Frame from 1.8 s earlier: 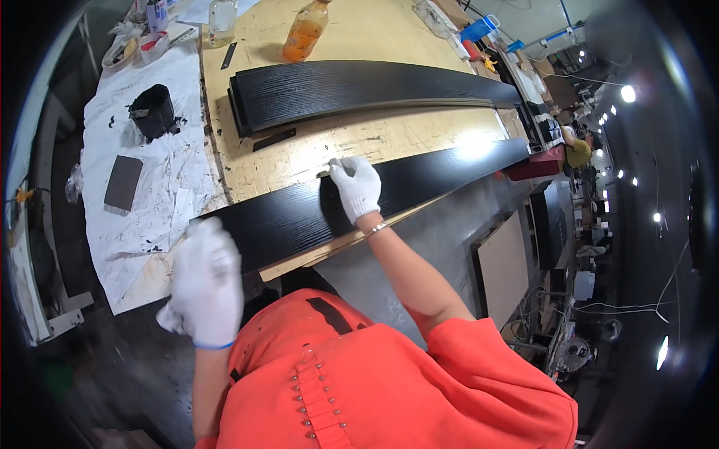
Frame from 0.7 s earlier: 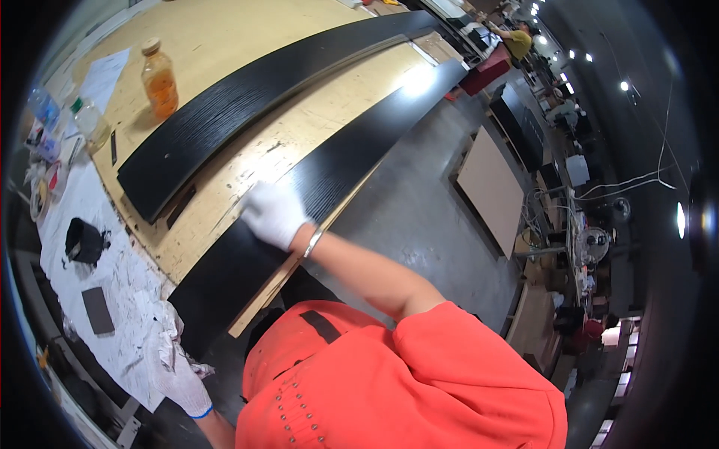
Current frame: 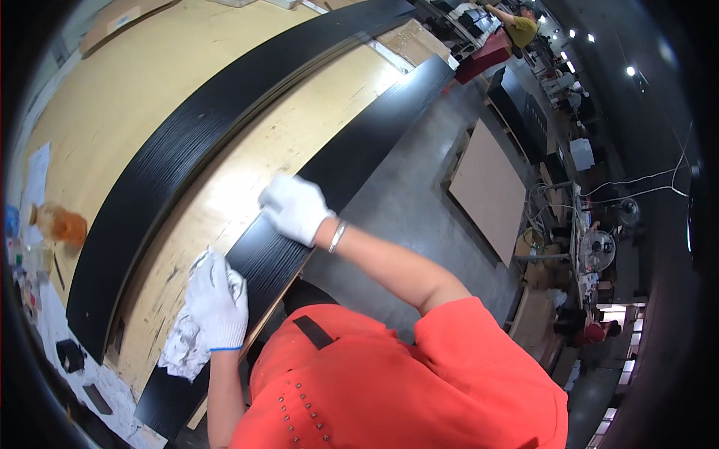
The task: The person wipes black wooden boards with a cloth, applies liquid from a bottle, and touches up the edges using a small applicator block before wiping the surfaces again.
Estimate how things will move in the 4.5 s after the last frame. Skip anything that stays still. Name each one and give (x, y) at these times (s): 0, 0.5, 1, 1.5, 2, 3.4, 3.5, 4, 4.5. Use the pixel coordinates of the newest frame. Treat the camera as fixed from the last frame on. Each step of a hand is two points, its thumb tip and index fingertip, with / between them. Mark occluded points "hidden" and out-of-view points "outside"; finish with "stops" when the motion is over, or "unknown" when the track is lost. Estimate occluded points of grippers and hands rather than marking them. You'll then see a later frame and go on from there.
stained white cloth: (189, 331) (191, 325) (191, 325) (207, 317) (327, 149) (322, 151) (320, 149) (311, 159) (328, 148)
small applicator block: hidden hidden (290, 173) (355, 115) hidden hidden hidden hidden (372, 66)
left hand: (230, 288)/(214, 254) (225, 291)/(213, 261) (224, 290)/(213, 259) (226, 270)/(214, 245) (348, 135)/(344, 114) (327, 141)/(322, 130) (333, 142)/(322, 131) (325, 149)/(314, 141) (354, 131)/(347, 121)
right hand: (277, 194)/(280, 192) (298, 178)/(297, 179) (294, 183)/(292, 181) (358, 118)/(354, 119) (397, 80)/(395, 84) (428, 62)/(425, 62) (429, 61)/(426, 61) (432, 59)/(429, 60) (376, 69)/(372, 65)

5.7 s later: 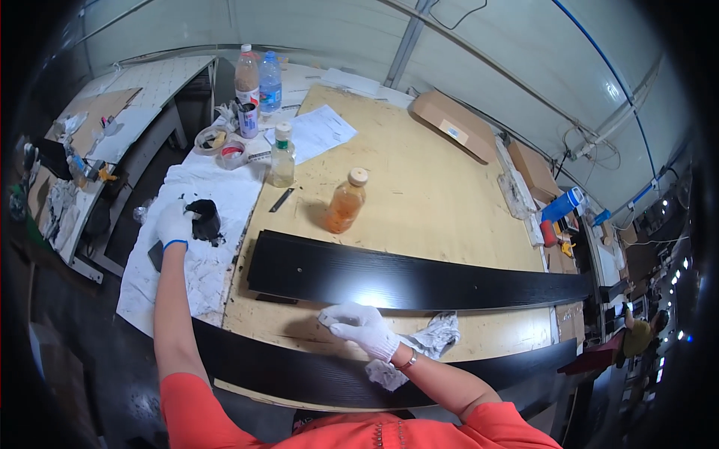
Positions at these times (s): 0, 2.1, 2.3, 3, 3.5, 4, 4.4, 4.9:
small applicator block: (324, 322) (215, 231) (212, 232) (220, 243) (224, 250) (218, 233) stops
thin metal blade: (192, 214) (198, 233) (195, 230) (200, 219) (193, 220) (195, 222) (204, 228) (203, 223)
left hand: (185, 212)/(180, 204) (191, 239)/(192, 240) (190, 237)/(191, 239) (195, 223)/(189, 227) (177, 228)/(172, 228) (189, 227)/(187, 225) (196, 236)/(195, 235) (197, 230)/(197, 230)
right hand: (331, 327)/(324, 315) (215, 211)/(212, 219) (213, 212)/(209, 221) (229, 234)/(216, 233) (235, 242)/(225, 247) (215, 216)/(214, 225) (213, 209)/(211, 216) (215, 209)/(212, 217)

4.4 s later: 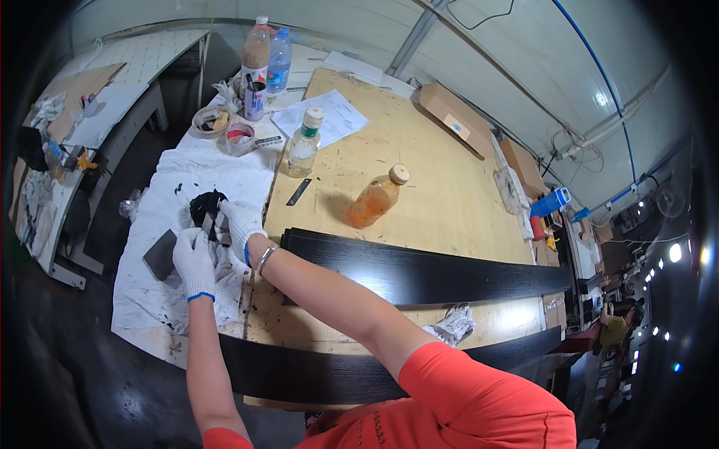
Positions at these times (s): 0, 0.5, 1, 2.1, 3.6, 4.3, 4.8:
stained white cloth: (452, 327) (452, 327) (452, 327) (441, 335) (258, 392) (337, 392) (469, 376)
small applicator block: (222, 226) (222, 224) (236, 244) (467, 367) (392, 346) (442, 341) (510, 334)
left hand: (199, 233)/(198, 232) (201, 227)/(199, 226) (194, 220)/(189, 223) (427, 338)/(432, 327) (239, 362)/(238, 352) (325, 364)/(323, 354) (460, 370)/(462, 359)
right hand: (220, 202)/(218, 210) (222, 202)/(220, 211) (245, 231)/(245, 242) (479, 366)/(465, 363) (390, 347)/(393, 349) (443, 344)/(443, 345) (511, 335)/(508, 336)

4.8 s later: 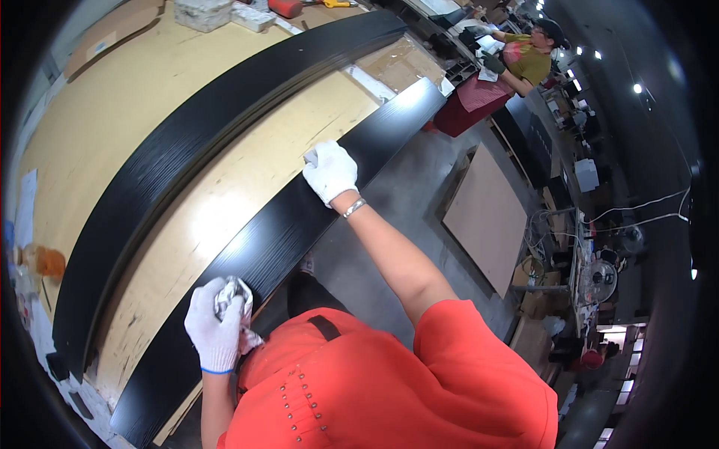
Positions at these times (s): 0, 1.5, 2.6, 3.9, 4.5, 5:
stained white cloth: (234, 311) (390, 144) (378, 146) (376, 154) (375, 157) (372, 159)
small applicator block: (310, 158) (401, 79) (404, 80) (426, 98) (439, 106) (427, 125)
left hand: (232, 300)/(220, 285) (350, 159)/(344, 144) (338, 156)/(333, 138) (333, 155)/(324, 140) stops
right hand: (310, 160)/(311, 161) (403, 83)/(404, 81) (407, 82)/(403, 83) (425, 100)/(424, 98) (439, 110)/(440, 105) (428, 129)/(430, 122)

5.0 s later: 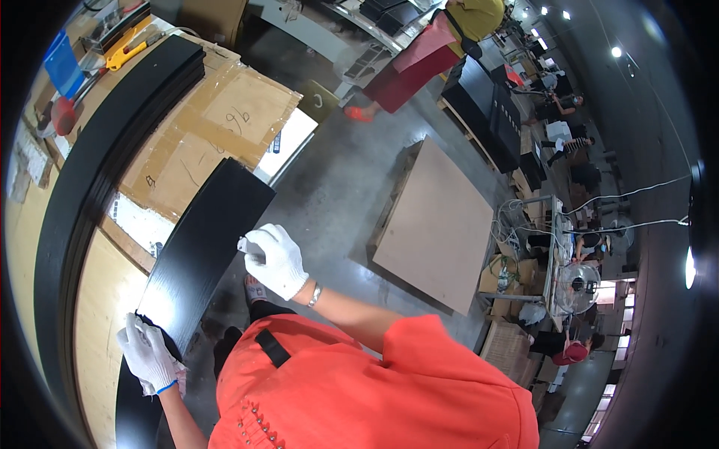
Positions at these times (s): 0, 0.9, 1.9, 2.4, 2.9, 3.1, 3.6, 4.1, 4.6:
stained white cloth: (164, 361) (149, 418) outside (136, 447) outside hidden hidden hidden hidden
small applicator block: (249, 247) (192, 340) (171, 389) (157, 429) outside outside hidden hidden hidden
left hand: (143, 331)/(129, 316) (117, 398)/(106, 389) (114, 432)/(106, 424) (112, 432)/(104, 425) unknown
right hand: (255, 250)/(251, 243) (203, 336)/(194, 334) (181, 381)/(172, 377) (164, 426)/(154, 424) outside/(148, 447) outside unknown

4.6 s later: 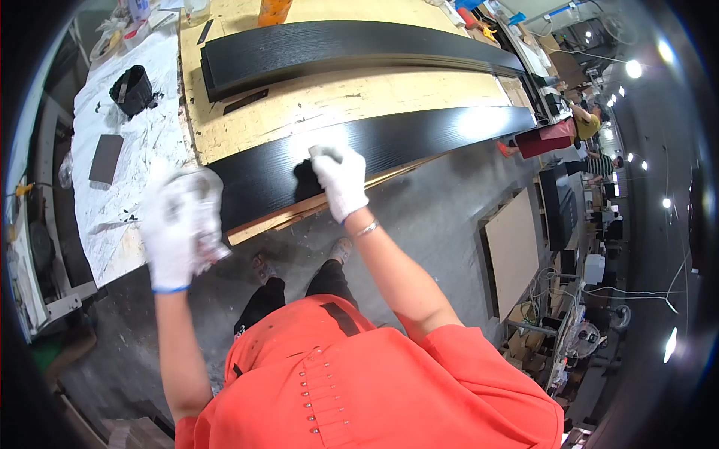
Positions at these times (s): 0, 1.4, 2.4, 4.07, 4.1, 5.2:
stained white cloth: (202, 219) (207, 180) (375, 120) (493, 138) (486, 139) (479, 145)
small applicator block: (322, 153) (261, 160) (154, 145) hidden hidden hidden
left hand: (194, 194)/(188, 180) (264, 193)/(257, 152) (216, 165)/(218, 151) (339, 129)/(331, 118) (340, 128)/(331, 117) (348, 124)/(342, 113)
right hand: (313, 156)/(312, 152) (273, 162)/(266, 146) (357, 120)/(360, 120) (476, 132)/(480, 141) (480, 132)/(481, 141) (476, 135)/(474, 145)

